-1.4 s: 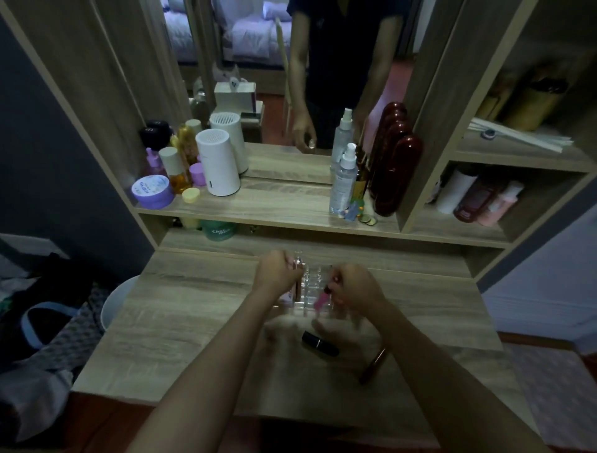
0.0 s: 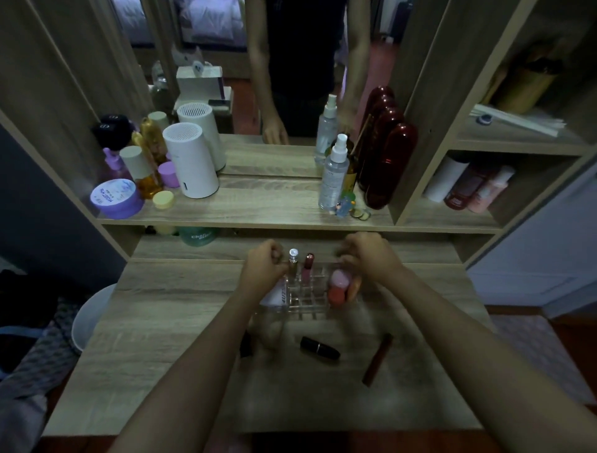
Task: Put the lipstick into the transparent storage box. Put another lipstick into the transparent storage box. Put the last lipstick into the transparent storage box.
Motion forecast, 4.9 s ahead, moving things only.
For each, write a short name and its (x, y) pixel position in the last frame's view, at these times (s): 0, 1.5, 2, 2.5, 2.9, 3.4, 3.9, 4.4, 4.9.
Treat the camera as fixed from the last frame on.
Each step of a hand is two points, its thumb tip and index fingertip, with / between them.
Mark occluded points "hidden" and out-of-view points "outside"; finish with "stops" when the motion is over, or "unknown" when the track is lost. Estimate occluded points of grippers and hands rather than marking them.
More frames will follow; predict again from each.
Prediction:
slim reddish-brown lipstick tube: (378, 360) (359, 267) (321, 264) stops
black bullet-shaped lipstick: (320, 349) (320, 349) (320, 349) (320, 349) (320, 349) (320, 349) (318, 348) (326, 308) (312, 275)
black square lipstick with silver top: (246, 345) (246, 345) (246, 345) (246, 345) (246, 345) (245, 342) (268, 322) (283, 281) (291, 279)
left hand: (286, 268)/(282, 256) (255, 310)/(254, 300) (251, 312)/(252, 304) (250, 316)/(247, 309) (249, 327)/(242, 318) (253, 336)/(231, 330) (269, 323)/(275, 322) (288, 285)/(286, 276) (293, 287)/(291, 274)
right hand: (344, 257)/(344, 251) (367, 272)/(363, 269) (331, 259)/(325, 260) (329, 257)/(322, 257) (328, 261)/(321, 261) (339, 256)/(336, 244) (318, 351)/(323, 334) (322, 304)/(324, 301) (309, 273)/(310, 264)

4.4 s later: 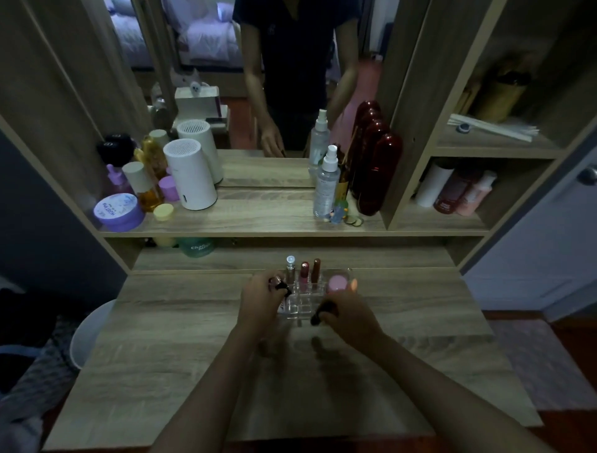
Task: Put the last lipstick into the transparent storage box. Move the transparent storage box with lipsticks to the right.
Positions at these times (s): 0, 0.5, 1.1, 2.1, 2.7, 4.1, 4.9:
transparent storage box: (304, 297) (304, 297) (304, 297) (304, 297) (304, 297) (304, 296) (372, 294)
black bullet-shaped lipstick: (323, 312) (308, 280) (306, 286) stops
left hand: (285, 291)/(284, 282) (290, 292)/(288, 280) (291, 291)/(292, 284) (289, 266)/(287, 258) (287, 265)/(284, 258) (249, 307)/(251, 302) (315, 308)/(322, 303)
right hand: (320, 308)/(321, 305) (306, 279)/(306, 270) (311, 285)/(308, 280) (318, 259)/(317, 256) (317, 258)/(318, 253) (359, 303)/(357, 310) (425, 301)/(424, 308)

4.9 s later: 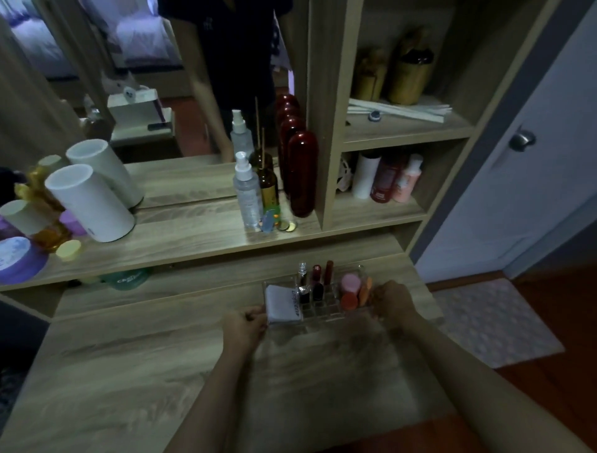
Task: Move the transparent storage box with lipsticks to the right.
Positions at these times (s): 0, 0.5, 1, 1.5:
transparent storage box: (319, 298) (358, 290) (365, 289) (365, 292)
left hand: (263, 322)/(270, 316) (305, 315)/(310, 311) (310, 313)/(318, 309) (302, 325)/(314, 340)
right hand: (373, 295)/(374, 302) (412, 285)/(411, 288) (413, 286)/(415, 290) (433, 301)/(434, 301)

